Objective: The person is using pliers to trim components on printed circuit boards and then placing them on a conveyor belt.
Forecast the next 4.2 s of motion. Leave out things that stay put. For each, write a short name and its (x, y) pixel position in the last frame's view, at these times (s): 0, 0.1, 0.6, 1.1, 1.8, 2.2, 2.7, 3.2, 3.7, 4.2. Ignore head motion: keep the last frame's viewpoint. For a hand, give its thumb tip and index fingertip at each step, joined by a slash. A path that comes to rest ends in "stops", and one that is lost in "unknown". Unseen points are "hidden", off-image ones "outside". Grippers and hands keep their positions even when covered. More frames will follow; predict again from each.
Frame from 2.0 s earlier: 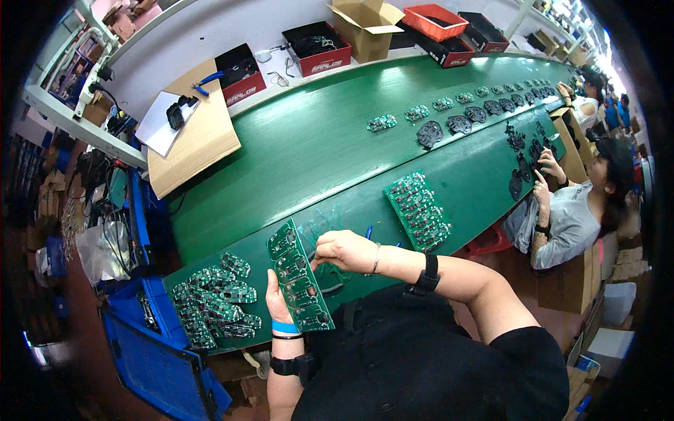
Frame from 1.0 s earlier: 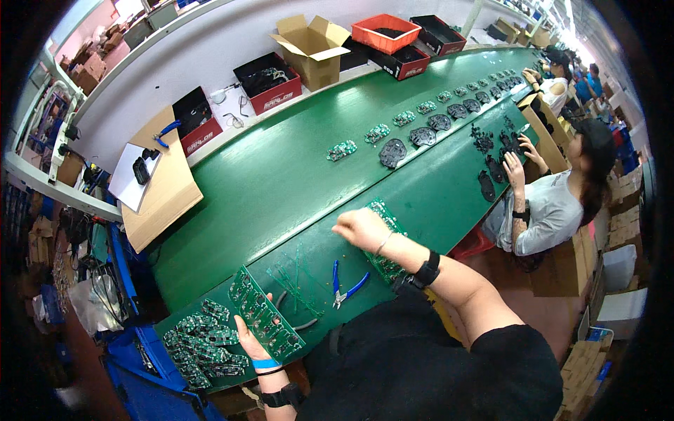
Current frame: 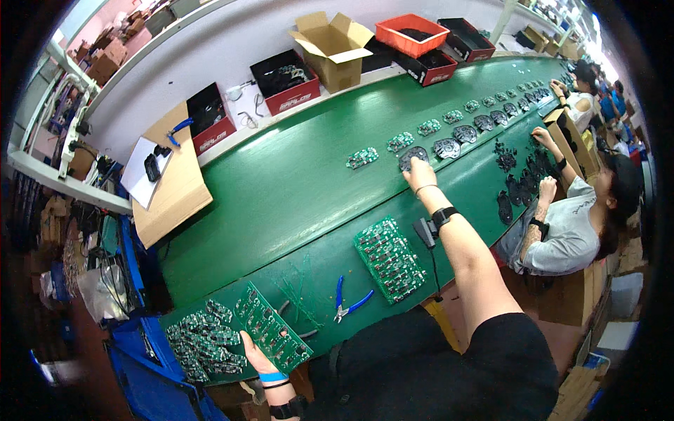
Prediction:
green circuit board panel: (271, 328) (267, 325) (247, 333) (232, 341) (257, 323) (266, 319) (258, 315) (255, 326) (256, 293) (267, 307)
grey-handled pliers: (295, 326) (295, 326) (284, 331) (270, 326) (282, 338) (293, 333) (296, 339) (324, 323) (251, 317) (294, 321)
left hand: (240, 328)/(258, 310) (235, 331)/(252, 313) (217, 346)/(230, 326) (209, 348)/(225, 331) (229, 324)/(251, 310) (235, 318)/(262, 304) (229, 318)/(254, 302) (225, 328)/(247, 312) (247, 311)/(251, 292) (255, 310)/(264, 302)
right hand: (406, 170)/(413, 164) (406, 165)/(412, 161) (323, 323)/(288, 304) (305, 315)/(293, 302) (319, 327)/(314, 320) (330, 326)/(320, 317) (333, 332)/(324, 325) (349, 322)/(347, 308) (280, 312)/(265, 294) (327, 317)/(321, 294)

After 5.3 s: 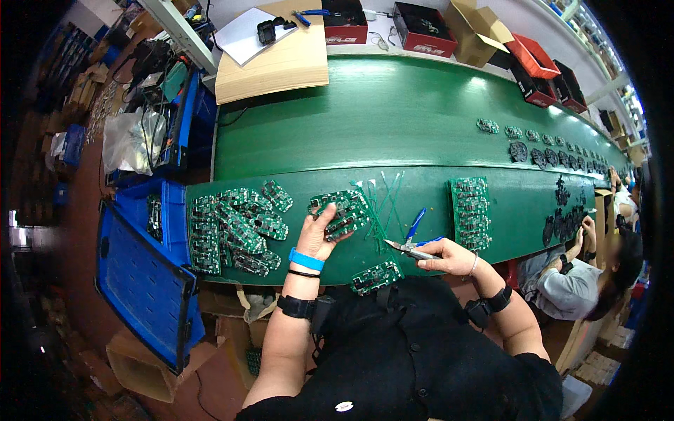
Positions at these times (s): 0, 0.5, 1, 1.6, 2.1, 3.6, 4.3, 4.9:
grey-handled pliers: (412, 250) (409, 225) (417, 216) (409, 240) (404, 251) (333, 251) stops
small green circuit board: hidden hidden hidden hidden hidden (527, 154) (465, 124) (476, 124)
left hand: (321, 202)/(336, 201) (349, 207)/(353, 203) (329, 258)/(349, 248) (347, 243)/(352, 236) (340, 241)/(350, 237) (382, 129)/(385, 128) (407, 133)/(410, 134) (375, 124)/(376, 128)
right hand: (421, 264)/(413, 253) (416, 240)/(409, 229) (424, 230)/(415, 232) (412, 257)/(408, 242) (414, 257)/(400, 261) (533, 159)/(531, 150) (454, 129)/(454, 121) (437, 127)/(434, 122)

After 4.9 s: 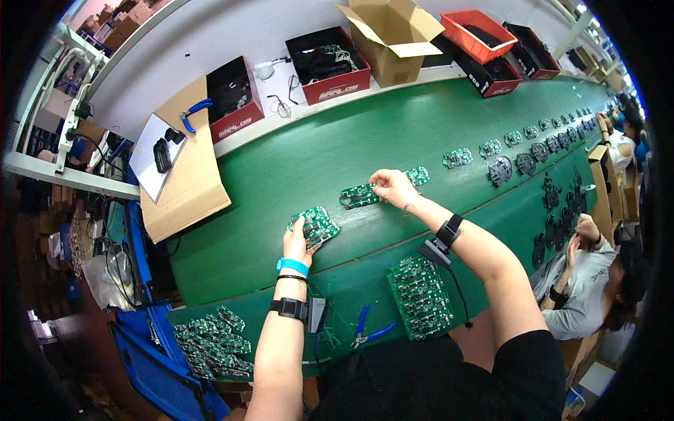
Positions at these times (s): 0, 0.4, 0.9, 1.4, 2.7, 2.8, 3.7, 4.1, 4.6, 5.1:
blue-handled cutters: (366, 332) (366, 332) (366, 332) (366, 332) (369, 326) (369, 325) (380, 316) (327, 336) (323, 335) (320, 334)
green circuit board panel: (420, 297) (420, 297) (420, 297) (420, 297) (350, 332) (329, 334) (291, 351) (300, 355) (298, 362) (298, 360)
small green circuit board: (360, 196) (364, 196) (372, 203) stops
small green circuit board: (310, 219) (312, 211) (315, 209) (317, 214) (248, 353) stops
small green circuit board: (320, 233) (304, 247) (258, 233) (250, 234) (203, 363) stops
left hand: (301, 215)/(306, 215) (296, 223)/(282, 221) (279, 236)/(264, 220) (272, 236)/(265, 217) (327, 321)/(349, 314) (307, 319)/(323, 312) (256, 335)/(284, 323) (270, 340)/(301, 329) (272, 351)/(293, 330) (274, 349)/(293, 327)
right hand: (374, 190)/(371, 184) (387, 194)/(380, 183) (344, 220)/(334, 203) (336, 220)/(315, 200) (362, 357)/(347, 321) (361, 334)/(350, 317) (383, 338)/(367, 321) (338, 354)/(327, 334) unknown

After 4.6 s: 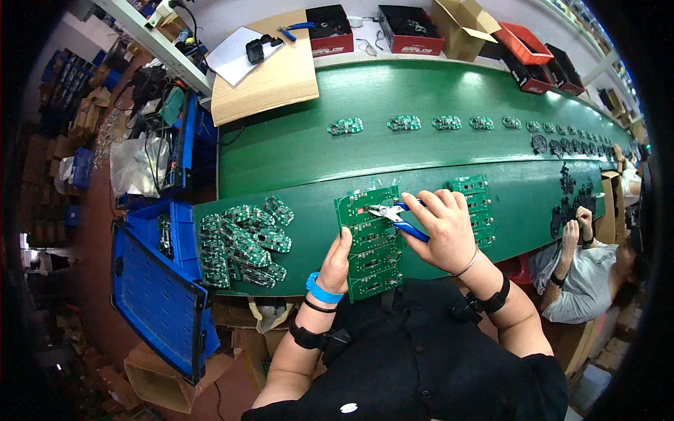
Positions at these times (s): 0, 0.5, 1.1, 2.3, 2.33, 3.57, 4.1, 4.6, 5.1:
blue-handled cutters: (401, 217) (397, 216) (411, 212) (391, 231) (391, 231) (398, 226) (392, 241) (388, 240) (385, 239)
green circuit board panel: (371, 242) (372, 240) (352, 235) (362, 229) (362, 229) (344, 236) (352, 218) (350, 216) (347, 215)
left hand: (344, 226)/(368, 212) (348, 223)/(368, 208) (323, 224)/(354, 214) (334, 219)/(358, 209) (334, 220)/(357, 210) (314, 218)/(349, 208) (321, 204)/(350, 193) (321, 202)/(346, 190) (317, 201)/(343, 189)

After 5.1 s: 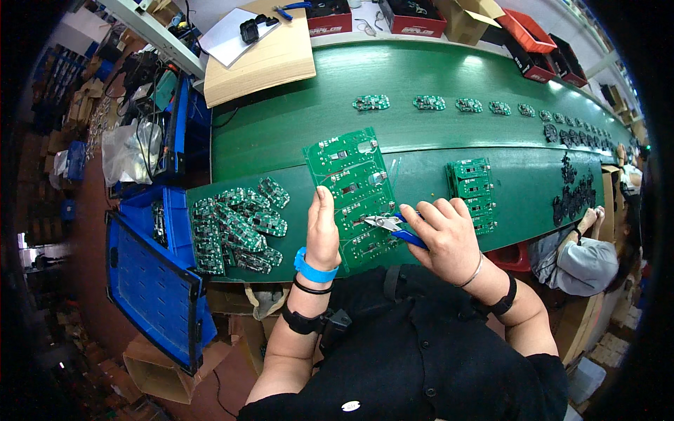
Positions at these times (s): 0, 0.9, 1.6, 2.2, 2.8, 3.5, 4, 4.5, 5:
blue-handled cutters: (392, 225) (411, 202) (383, 239) (382, 235) (393, 206) (417, 227) stops
green circuit board panel: (352, 199) (343, 209) (336, 189) (331, 186) (342, 217) (336, 230) (292, 237) (275, 245) (286, 234)
left hand: (319, 183)/(348, 170) (304, 190)/(345, 176) (302, 175)/(338, 162) (297, 172)/(332, 158) (312, 197)/(346, 187) (310, 210)/(345, 209) (258, 227)/(291, 220) (243, 242)/(267, 231) (254, 226)/(280, 216)
right hand: (414, 244)/(408, 207) (422, 219)/(424, 185) (409, 254)/(395, 216) (404, 249)/(393, 215) (408, 220)/(405, 191) (383, 231)/(377, 212) (365, 225)/(371, 223) (367, 218)/(365, 218) (385, 223)/(383, 219)

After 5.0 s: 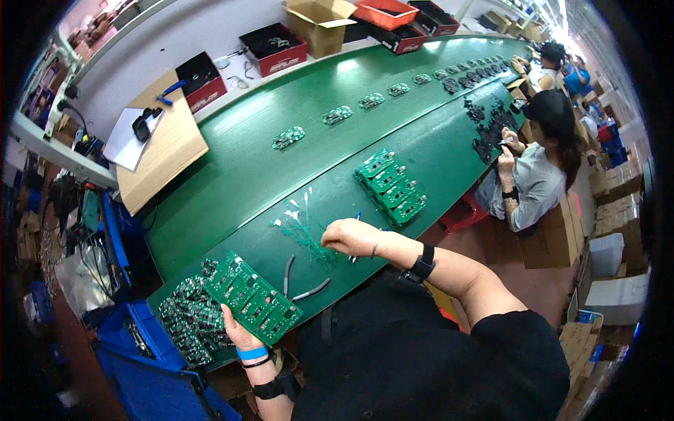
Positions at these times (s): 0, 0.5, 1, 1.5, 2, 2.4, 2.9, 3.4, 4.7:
green circuit board panel: (253, 298) (298, 246) (314, 231) (316, 231) (317, 228) (321, 226) (318, 219) (311, 232) (315, 225)
black plastic mouse base: hidden (490, 148) (491, 149) (486, 152) (486, 152) (486, 154) (453, 119) (444, 94) (443, 95)
left hand: (220, 304)/(239, 284) (266, 243)/(285, 230) (288, 221)/(301, 214) (290, 223)/(303, 216) (293, 219)/(304, 213) (297, 217)/(308, 211) (295, 209)/(305, 205) (291, 225)/(293, 223) (293, 217)/(301, 213)
right hand: (335, 246)/(331, 244) (445, 182)/(444, 181) (468, 155)/(474, 154) (469, 154)/(473, 155) (471, 153)/(472, 154) (473, 154)/(474, 154) (443, 131)/(443, 129) (438, 101)/(436, 101) (471, 137)/(475, 140)

